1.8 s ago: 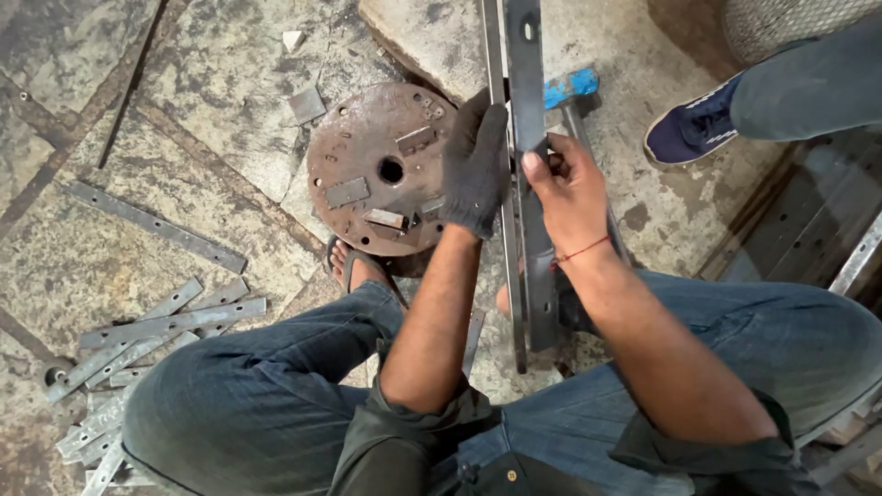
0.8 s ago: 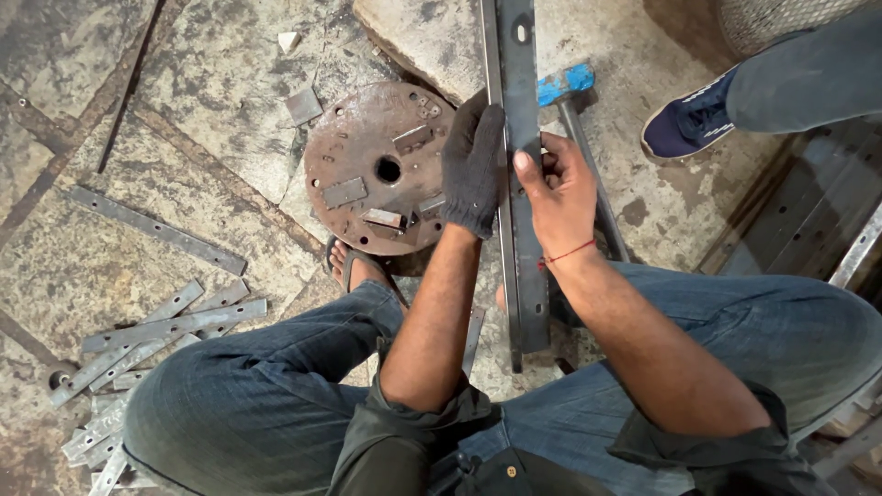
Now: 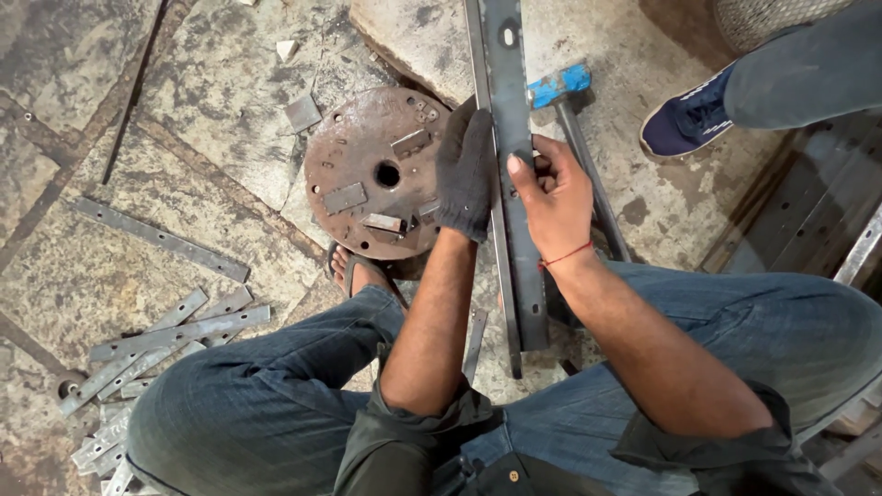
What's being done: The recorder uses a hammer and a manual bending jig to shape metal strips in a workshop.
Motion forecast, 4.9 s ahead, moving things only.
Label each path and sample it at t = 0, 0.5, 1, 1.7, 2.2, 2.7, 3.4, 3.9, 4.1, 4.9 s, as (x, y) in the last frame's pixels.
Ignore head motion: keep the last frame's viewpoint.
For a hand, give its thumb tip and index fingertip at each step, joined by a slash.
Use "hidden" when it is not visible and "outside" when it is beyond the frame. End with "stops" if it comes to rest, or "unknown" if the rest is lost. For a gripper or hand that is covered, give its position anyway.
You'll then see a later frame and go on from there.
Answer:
flat steel strip with slotted holes: (514, 141) (513, 139) (517, 140) (549, 113) (534, 117) (548, 143) (555, 139) (552, 149) (547, 150) (559, 162)
narrow steel straightedge bar: (495, 176) (493, 175) (496, 179) (517, 158) (493, 174) (502, 197) (513, 195) (511, 194) (514, 196) (528, 202)
left hand: (483, 115)/(490, 94) (483, 114)/(486, 94) (486, 117)/(487, 99) (499, 95)/(501, 56) (473, 109)/(474, 65) (486, 126)/(485, 84) (505, 138)/(459, 39) (488, 117)/(466, 75) (497, 120)/(499, 103) (505, 128)/(508, 103)
right hand: (512, 163)/(524, 141) (509, 163)/(522, 140) (514, 161)/(524, 140) (554, 149)/(569, 111) (540, 172)/(557, 113) (553, 192)/(568, 141) (563, 201)/(583, 136) (563, 180)/(586, 120) (571, 184)/(592, 124) (567, 171)/(584, 128)

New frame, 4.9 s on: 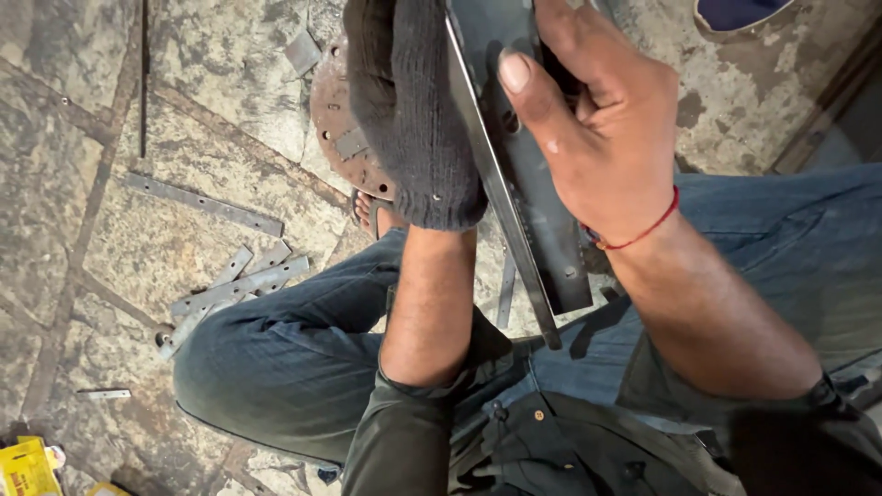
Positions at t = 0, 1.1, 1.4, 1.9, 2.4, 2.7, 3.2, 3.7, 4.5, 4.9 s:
flat steel strip with slotted holes: (496, 58) (487, 60) (485, 58) (484, 53) (482, 49) (481, 49) (485, 46) (481, 45) (475, 40) (474, 38)
narrow steel straightedge bar: (477, 117) (472, 116) (469, 115) (469, 112) (466, 108) (466, 108) (469, 106) (465, 106) stops
right hand: (507, 68)/(521, 2) (503, 63)/(509, 7) (503, 68)/(511, 11) (502, 75)/(508, 13) (498, 70)/(502, 8) (497, 66)/(504, 8) (503, 70)/(507, 10) (496, 70)/(503, 4) (492, 68)/(499, 1) (488, 68)/outside

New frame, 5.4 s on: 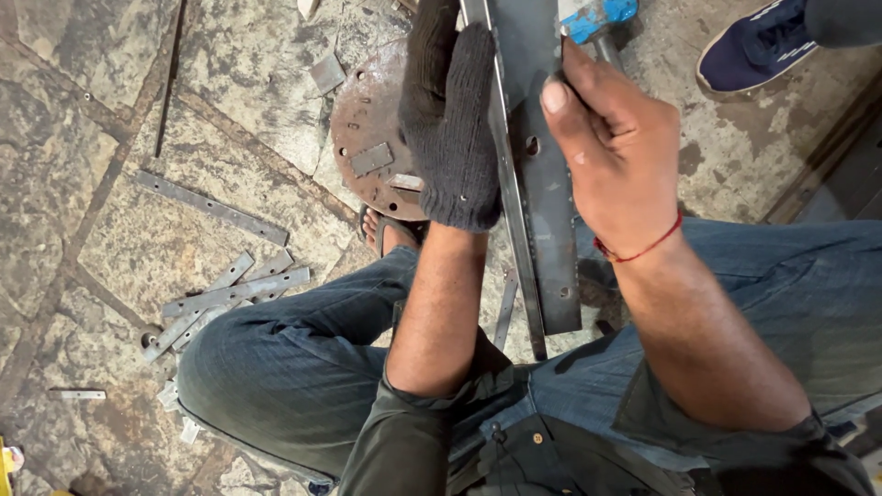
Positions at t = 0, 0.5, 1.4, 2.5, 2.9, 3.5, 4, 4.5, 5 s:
flat steel strip with slotted holes: (526, 76) (528, 81) (524, 84) (564, 107) (568, 102) (549, 108) (484, 111) (461, 96) (450, 116)
narrow steel straightedge bar: (502, 132) (501, 137) (499, 145) (501, 162) (523, 207) (523, 240) (508, 236) stops
blue-headed hammer with steel handle: (606, 52) (606, 52) (606, 52) (606, 52) (606, 52) (606, 52) (606, 52) (606, 52) (579, 81)
left hand: (475, 49)/(453, 6) (475, 53)/(455, 12) (475, 50)/(452, 8) (499, 86)/(496, 57) (529, 194)/(519, 183) (510, 174)/(505, 173) (471, 64)/(460, 49) (475, 187)/(470, 197) (484, 183)/(487, 199)
right hand: (550, 91)/(552, 45) (549, 93)/(552, 47) (544, 95)/(548, 44) (580, 73)/(579, 37) (587, 71)/(585, 33) (564, 77)/(563, 47) (508, 118)/(502, 95) (610, 41)/(627, 9) (617, 138)/(651, 111)

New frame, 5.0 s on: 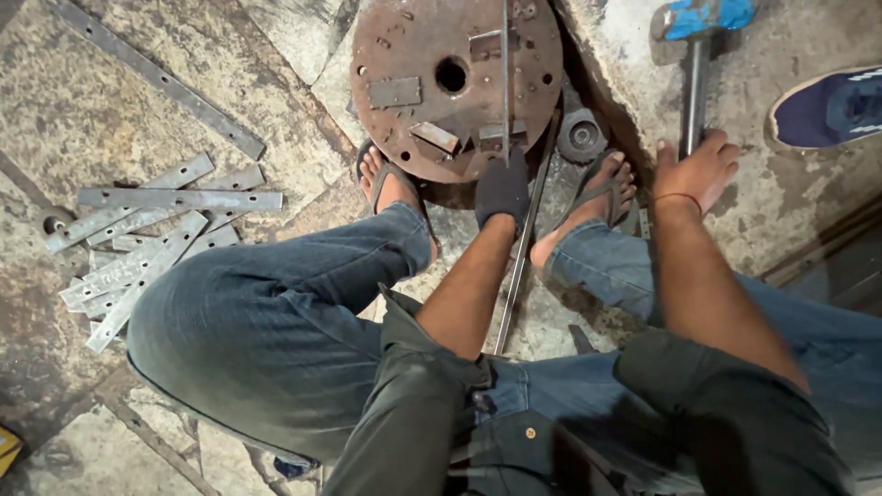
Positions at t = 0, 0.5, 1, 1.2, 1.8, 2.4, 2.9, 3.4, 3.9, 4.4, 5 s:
flat steel strip with slotted holes: (506, 58) (508, 52) (504, 45) (509, 58) (515, 60) (510, 41) (515, 22) (505, 57) (578, 74) (729, 89) (759, 78)
narrow steel straightedge bar: (526, 231) (526, 231) (526, 231) (526, 231) (526, 231) (526, 231) (526, 231) (526, 231) (526, 231) (531, 235) (566, 170)
blue-headed hammer with steel handle: (695, 83) (688, 59) (482, 148) (579, 177) (544, 165) (406, 123) (300, 157) (680, 87) (864, 63) stops
left hand: (518, 150)/(509, 166) (518, 155)/(511, 170) (523, 167)/(519, 171) (519, 160)/(515, 176) (531, 185)/(528, 183) (532, 166)/(532, 167) (532, 158)/(529, 164) (522, 164)/(521, 184) (569, 165)/(566, 192) (557, 226)/(526, 220) (572, 177)/(557, 168)
right hand: (664, 149)/(711, 135) (691, 119)/(720, 122) (565, 216)/(572, 226) (629, 226)/(617, 201) (649, 205)/(623, 191) (590, 202)/(586, 201) (529, 199)/(591, 162) (682, 137)/(712, 136) (601, 118)/(624, 108) (714, 105)/(704, 95) (735, 112)/(724, 110)

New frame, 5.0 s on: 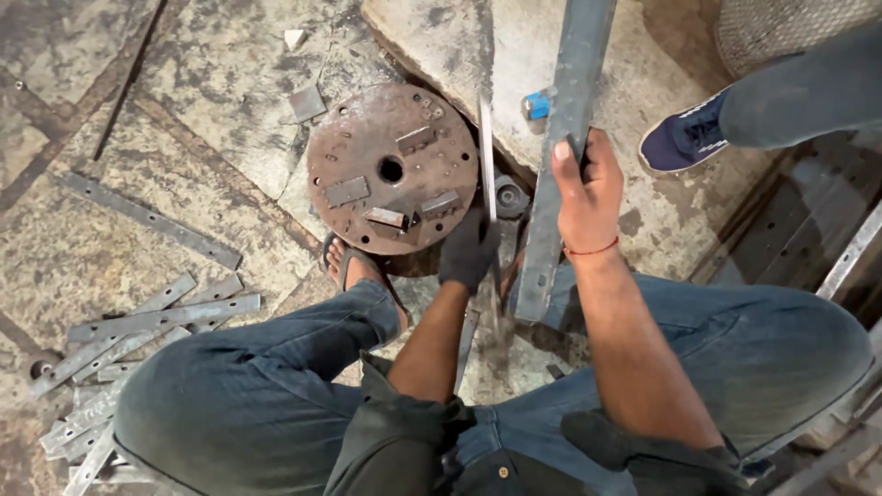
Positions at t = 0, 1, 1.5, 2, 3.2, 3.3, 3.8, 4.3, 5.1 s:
flat steel strip with slotted holes: (569, 124) (539, 129) (536, 130) (535, 129) (519, 127) stops
narrow steel straightedge bar: (492, 220) (505, 178) (510, 176) (509, 177) (497, 175) (496, 175) (508, 175) stops
left hand: (497, 225)/(486, 221) (506, 113)/(501, 76) (503, 111)/(498, 77) (501, 113)/(497, 79) (488, 109)/(481, 77) (488, 109)/(485, 80) stops
right hand: (560, 147)/(561, 149) (532, 152)/(536, 155) (530, 154)/(529, 150) (530, 154)/(530, 154) (522, 147)/(541, 118) stops

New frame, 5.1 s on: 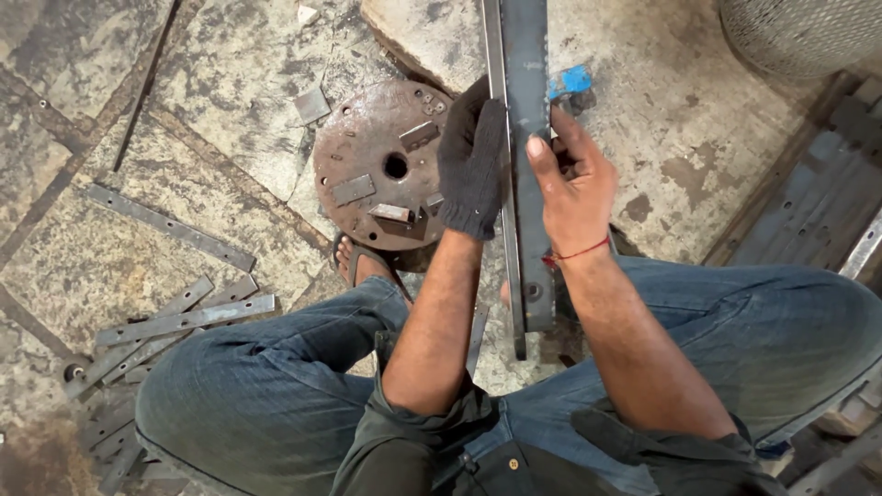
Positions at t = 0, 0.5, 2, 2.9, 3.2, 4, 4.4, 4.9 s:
left hand: (497, 110)/(490, 80) (493, 109)/(489, 81) (506, 111)/(505, 85) stops
right hand: (532, 143)/(550, 110) (528, 145)/(546, 112) (551, 143)/(549, 177) stops

